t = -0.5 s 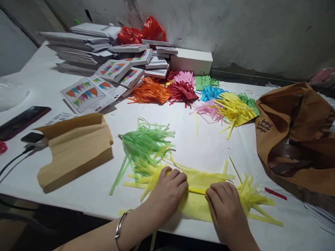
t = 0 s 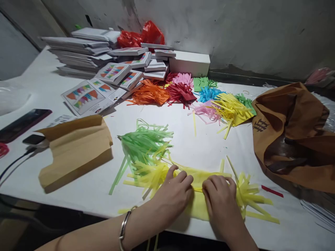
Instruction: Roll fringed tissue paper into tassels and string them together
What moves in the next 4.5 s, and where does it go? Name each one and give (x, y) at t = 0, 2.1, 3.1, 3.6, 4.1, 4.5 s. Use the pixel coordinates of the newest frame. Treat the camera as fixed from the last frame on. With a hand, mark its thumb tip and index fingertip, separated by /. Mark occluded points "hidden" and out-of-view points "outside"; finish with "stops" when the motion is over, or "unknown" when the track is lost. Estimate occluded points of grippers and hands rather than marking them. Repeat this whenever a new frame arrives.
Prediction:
yellow fringed tissue paper: (197, 188) outside (303, 237) (298, 224) (265, 203) (264, 205)
brown fabric bag: (295, 137) (295, 137) (304, 140) (300, 143) (283, 141) (284, 143)
left hand: (190, 190)/(188, 194) (334, 250)/(311, 250) (276, 153)/(269, 155) (263, 156)/(260, 145) (253, 143)/(253, 144) (271, 162)/(267, 158)

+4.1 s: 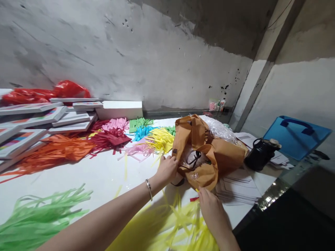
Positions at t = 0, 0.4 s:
left hand: (177, 166)/(179, 167) (195, 176)/(193, 173)

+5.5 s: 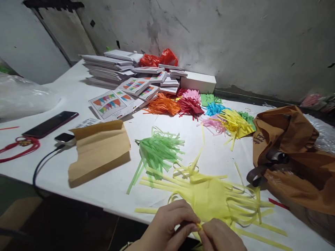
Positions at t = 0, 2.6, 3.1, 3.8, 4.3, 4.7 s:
yellow fringed tissue paper: (199, 227) (194, 220) (195, 222) (155, 144) (145, 150) (145, 150)
left hand: (197, 224)/(202, 228) (189, 217)/(194, 224) (185, 218)/(193, 223) (128, 138)/(121, 132) (205, 221)/(207, 190) (200, 234)/(204, 213)

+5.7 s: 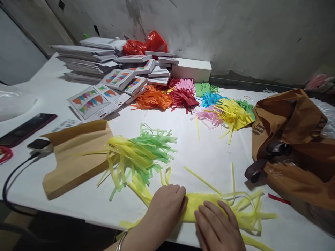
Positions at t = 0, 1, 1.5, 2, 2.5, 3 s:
yellow fringed tissue paper: (194, 207) (194, 212) (191, 225) (192, 234) (191, 232) (193, 239)
left hand: (180, 195)/(180, 203) (178, 199)/(178, 208) (185, 235)/(182, 235) (179, 226)/(180, 237) (183, 233)/(186, 240) (180, 229)/(183, 240)
right hand: (204, 219)/(199, 211) (212, 210)/(210, 210) (197, 242)/(196, 232) (210, 236)/(205, 242) (203, 244)/(195, 236) (209, 241)/(204, 247)

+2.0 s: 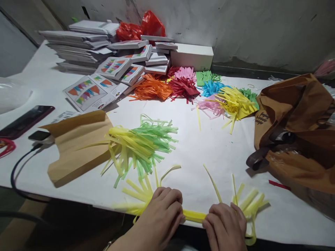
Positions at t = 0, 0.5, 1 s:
left hand: (181, 210)/(182, 219) (186, 215)/(188, 221) (183, 212)/(185, 221)
right hand: (211, 218)/(206, 223) (204, 224)/(197, 218) (210, 222)/(205, 227)

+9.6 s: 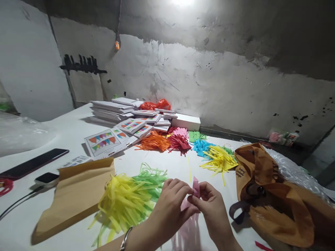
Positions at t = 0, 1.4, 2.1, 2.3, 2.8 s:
pink fringed tissue paper: (194, 195) (200, 222) (210, 195) (194, 215) (190, 235)
left hand: (202, 210)/(194, 199) (188, 211)/(198, 208) (177, 182)/(187, 181) (159, 195)/(175, 194) outside
right hand: (187, 195)/(194, 195) (214, 218)/(205, 215) (242, 206)/(228, 191) (229, 226)/(212, 210) outside/(197, 249)

